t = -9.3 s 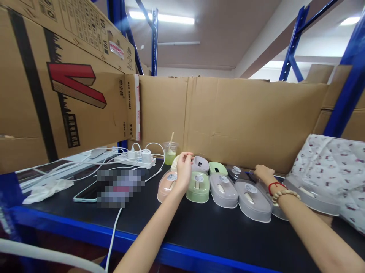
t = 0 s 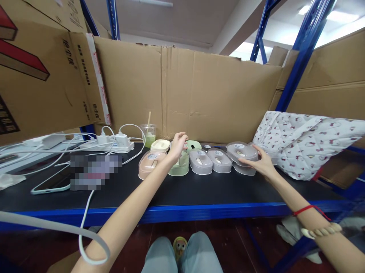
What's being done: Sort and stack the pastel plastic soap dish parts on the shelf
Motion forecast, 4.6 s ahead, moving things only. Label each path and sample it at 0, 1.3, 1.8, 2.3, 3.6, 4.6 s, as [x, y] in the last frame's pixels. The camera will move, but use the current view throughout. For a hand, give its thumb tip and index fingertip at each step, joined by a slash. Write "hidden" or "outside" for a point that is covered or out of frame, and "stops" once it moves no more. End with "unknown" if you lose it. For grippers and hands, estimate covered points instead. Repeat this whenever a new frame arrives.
lavender soap dish base: hidden [178, 145] [178, 145] hidden hidden [176, 134]
cream drain tray: [160, 145] [160, 145] [164, 142] [157, 141] [163, 131] [164, 126]
left hand: [186, 137]/[185, 134] [201, 169]/[197, 154] [164, 147]/[161, 145] [156, 146]/[154, 142] [152, 127]/[157, 126] [172, 128]/[172, 130]
right hand: [238, 157]/[249, 146] [222, 145]/[223, 141] [184, 146]/[184, 146] [158, 150]/[160, 149] [171, 149]/[170, 146] [182, 132]/[182, 127]

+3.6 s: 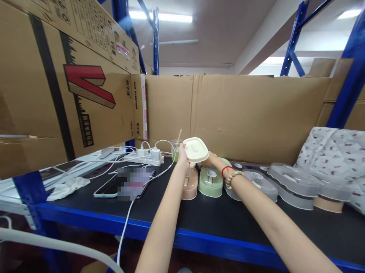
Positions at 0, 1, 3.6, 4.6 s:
clear soap dish lid: hidden hidden [230, 147] [214, 152]
left hand: [186, 145]/[191, 144] [205, 146]/[204, 148] unknown
right hand: [200, 167]/[199, 163] [216, 151]/[215, 146] [224, 149]/[230, 146] [212, 160]/[214, 148]

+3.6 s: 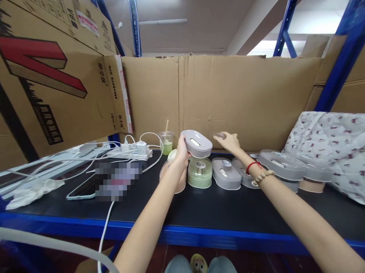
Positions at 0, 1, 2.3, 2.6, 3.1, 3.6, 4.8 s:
lavender soap dish base: hidden [201, 148] [216, 142] [250, 159] [250, 165] [257, 167] [257, 167]
green soap dish base: [206, 155] [206, 155] [206, 155] [206, 155] [206, 155] [206, 155] [200, 149]
clear soap dish lid: [220, 136] [202, 142] [216, 135] [251, 151] [251, 158] [256, 159] [256, 159]
right hand: [213, 138]/[220, 135] [199, 150]/[202, 137] [222, 137]/[225, 130] [256, 149]/[260, 143] [256, 154]/[258, 150] [257, 160]/[258, 147] [190, 158]/[191, 151]

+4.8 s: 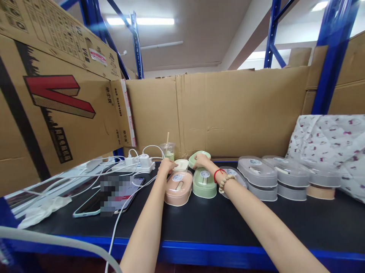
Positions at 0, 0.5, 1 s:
green soap dish base: [199, 159] [209, 146] [212, 149]
cream drain tray: [180, 165] [182, 166] [189, 157]
left hand: [177, 167]/[175, 167] [175, 170]/[172, 166] [179, 155]/[181, 150]
right hand: [191, 168]/[192, 161] [199, 158]/[202, 146] [202, 162]/[202, 148]

